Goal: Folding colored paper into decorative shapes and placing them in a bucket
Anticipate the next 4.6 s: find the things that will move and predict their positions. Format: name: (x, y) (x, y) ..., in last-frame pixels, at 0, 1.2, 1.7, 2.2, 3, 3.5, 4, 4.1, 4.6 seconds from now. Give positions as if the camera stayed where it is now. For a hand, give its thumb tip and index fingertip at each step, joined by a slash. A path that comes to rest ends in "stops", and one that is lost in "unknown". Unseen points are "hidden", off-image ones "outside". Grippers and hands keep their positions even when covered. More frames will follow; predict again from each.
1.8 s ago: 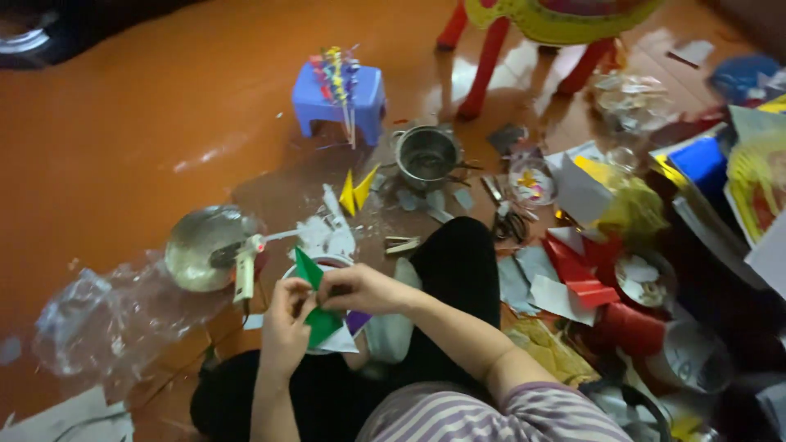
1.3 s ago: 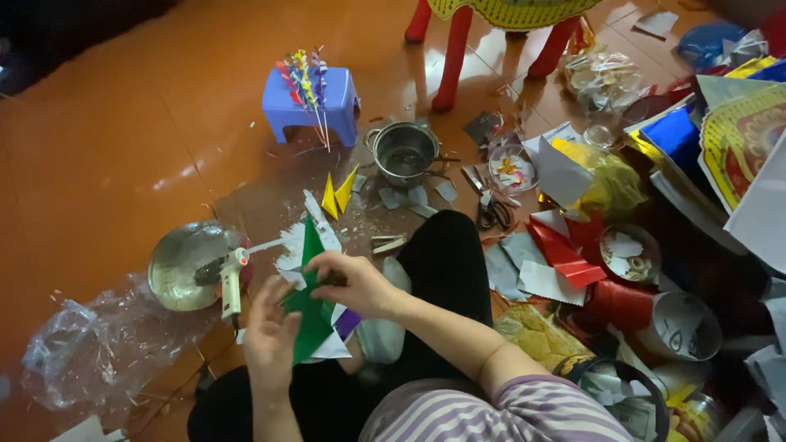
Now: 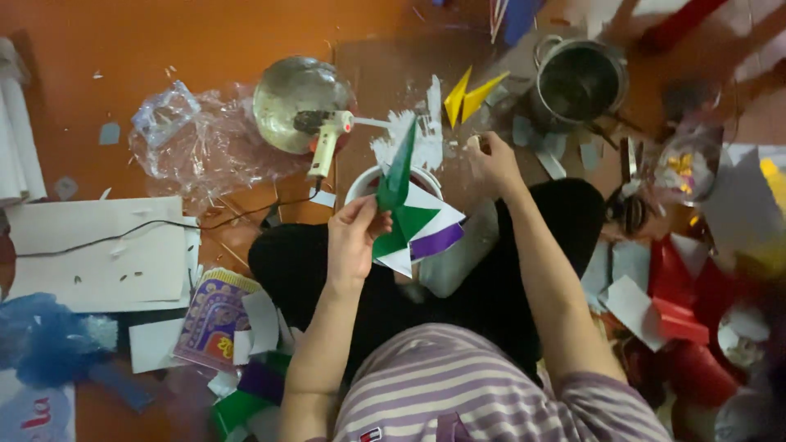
green folded paper: (397, 172) (430, 181) (499, 119) (488, 124) stops
green folded paper: (408, 226) (408, 226) (402, 217) (376, 198) (378, 192) (397, 204) (400, 225) (393, 243) (399, 260)
white paper triangle: (436, 209) (436, 209) (436, 209) (442, 215) (463, 205) (492, 192) stops
cream stapler: (475, 145) (457, 215) (514, 131) (472, 193) stops
left hand: (374, 201)/(378, 200) (382, 202)/(387, 194) (431, 240)/(392, 212) (348, 225)/(354, 235) (380, 214)/(368, 214) (365, 215)/(364, 215) (367, 236)/(373, 220) (360, 239)/(370, 226) (364, 262)/(374, 261)
right hand: (468, 147)/(475, 138) (430, 230)/(444, 202) (496, 136)/(513, 125) (463, 143)/(460, 135) (447, 179)/(450, 176) (460, 175)/(451, 173) (457, 192)/(460, 182) (454, 202)/(457, 193) (463, 225)/(461, 222)

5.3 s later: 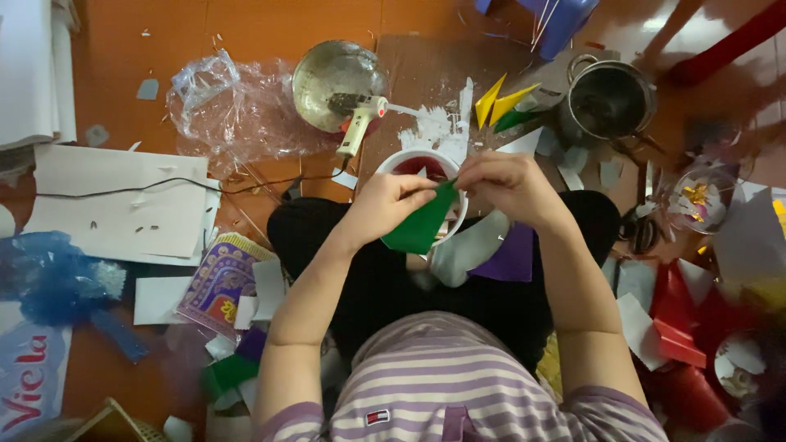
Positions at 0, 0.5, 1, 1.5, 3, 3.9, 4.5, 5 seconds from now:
green folded paper: (424, 221) (423, 213) (418, 178) (414, 185) (434, 204) (393, 223) (421, 211) (477, 163)
left hand: (434, 194)/(442, 190) (434, 188)/(439, 186) (407, 155)/(412, 154) (423, 155)/(421, 157) (429, 187)/(432, 188) (379, 223)/(392, 203) (434, 207)/(439, 218) (493, 143)/(502, 154)
right hand: (473, 184)/(457, 188) (471, 173)/(451, 178) (421, 193)/(424, 190) (425, 191)/(426, 196) (438, 161)/(443, 154) (449, 194)/(443, 183) (456, 185)/(442, 183) (500, 116)/(503, 122)

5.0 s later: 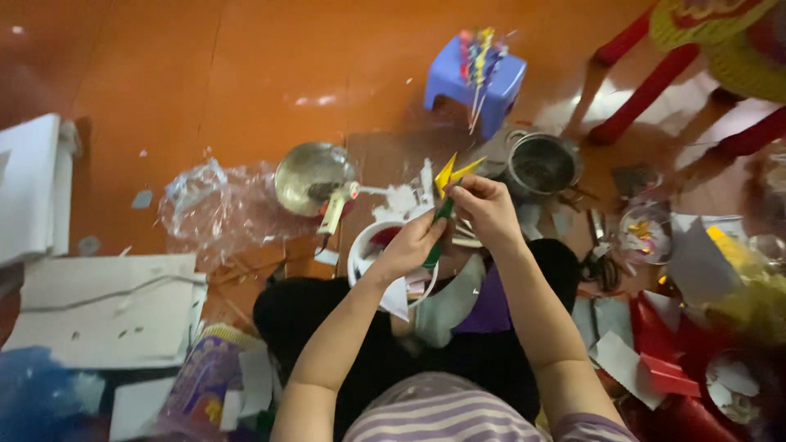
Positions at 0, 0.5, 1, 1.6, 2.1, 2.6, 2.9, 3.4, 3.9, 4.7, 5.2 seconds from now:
green folded paper: (438, 230) (462, 186) (454, 194) (453, 200) (414, 191) (398, 208) (418, 233) (416, 247) (396, 231) (417, 206) (415, 203)
left hand: (447, 212)/(457, 219) (477, 182)/(474, 193) (459, 180)/(460, 168) (431, 216)/(428, 226) (402, 213)/(402, 206) (390, 226)/(377, 201) (403, 256)/(393, 207) (389, 242)/(395, 243) (400, 244)/(395, 224) (404, 250)/(405, 243) (400, 241)/(398, 236)
right hand: (450, 190)/(454, 194) (476, 141)/(484, 145) (455, 163)/(461, 166) (461, 159)/(471, 172) (416, 230)/(420, 221) (439, 222)/(415, 202) (426, 242)/(419, 232) (431, 227)/(430, 235) (414, 253)/(414, 246) (415, 232)/(428, 218) (410, 235)/(411, 225)

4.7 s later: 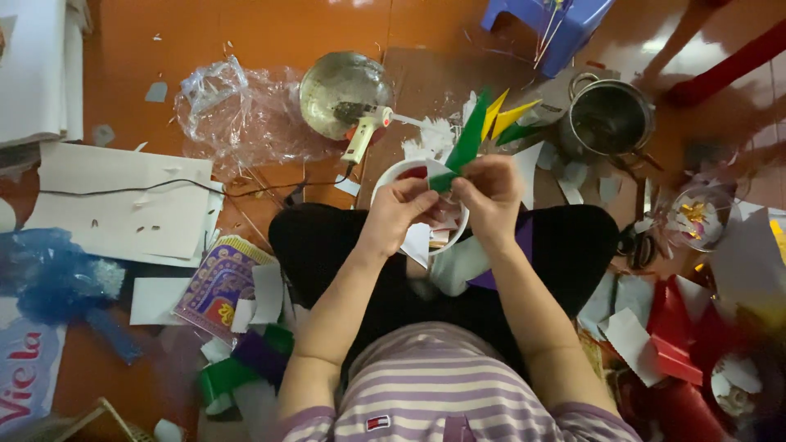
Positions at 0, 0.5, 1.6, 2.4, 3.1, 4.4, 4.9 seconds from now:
green folded paper: (464, 147) (463, 143) (461, 150) (458, 136) (459, 147) (429, 142) (444, 147)
cream stapler: (505, 187) (505, 187) (505, 187) (505, 187) (505, 187) (491, 172) (458, 174)
left hand: (439, 195)/(441, 187) (436, 185)/(435, 178) (431, 187)/(430, 180) (428, 185)/(427, 178) (424, 188)/(425, 182) (406, 167)/(406, 166) (414, 170)/(412, 165)
right hand: (456, 177)/(475, 163) (450, 180)/(455, 169) (442, 186)/(447, 187) (438, 186)/(441, 175) (447, 185)/(456, 180) (491, 178)/(492, 180) (455, 177)/(447, 158)

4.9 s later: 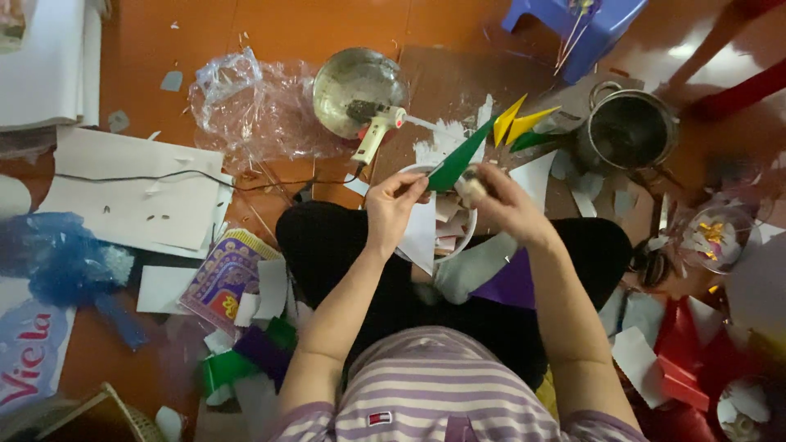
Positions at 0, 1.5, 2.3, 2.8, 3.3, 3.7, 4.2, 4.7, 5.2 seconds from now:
green folded paper: (458, 160) (496, 152) (551, 127) stops
purple paper: (508, 282) (508, 282) (530, 259) (492, 245) (471, 247) (456, 244) (432, 273) (425, 290) (429, 281)
cream stapler: (470, 190) (488, 180) (578, 232) (560, 232) (539, 233) (534, 242) (529, 256) (503, 258) (506, 240)
left hand: (425, 181)/(424, 176) (444, 218)/(445, 179) (519, 297)/(522, 274) (486, 250)/(493, 232) (440, 225)/(441, 226) (443, 237)/(441, 231) (407, 263)/(422, 257) (450, 273)/(467, 274) (442, 265)/(452, 273)
right hand: (467, 192)/(460, 171) (477, 184)/(496, 172) (566, 221)/(560, 221) (497, 243)/(495, 238) (525, 227)/(521, 217) (495, 226)/(506, 221) (487, 254)/(496, 259) (474, 255)/(465, 261) (470, 236)/(470, 231)

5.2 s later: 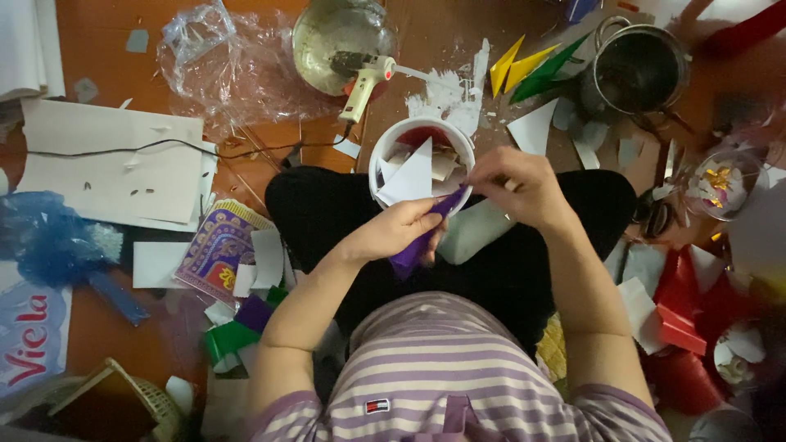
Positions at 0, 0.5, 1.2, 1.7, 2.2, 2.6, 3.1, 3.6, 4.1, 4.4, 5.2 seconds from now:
purple paper: (426, 233) (438, 213) (443, 194) (440, 202) (465, 182) (452, 170) (450, 140) (443, 142) (456, 148) (459, 174) (444, 145)
cream stapler: (508, 188) (485, 187) (485, 183) (494, 182) (503, 181) (487, 180) (487, 187) (487, 194) (487, 202) (491, 211) (489, 199)
left hand: (440, 220)/(451, 227) (446, 197)/(448, 205) (449, 201)/(446, 212) (446, 191)/(447, 199) (435, 201)/(436, 198) (434, 177)/(439, 152) (456, 173)/(444, 128) (428, 150)/(430, 119) (433, 158)/(433, 146) (430, 159)/(443, 165) (439, 166)/(441, 140)
right hand: (469, 185)/(469, 180) (444, 178)/(450, 188) (451, 171)/(454, 175) (440, 183)/(449, 188) (489, 133)/(494, 138) (474, 136)/(478, 142) (443, 172)/(445, 151) (455, 172)/(432, 163) (479, 145)/(477, 142) (478, 162)/(479, 163) (454, 183)/(461, 173)

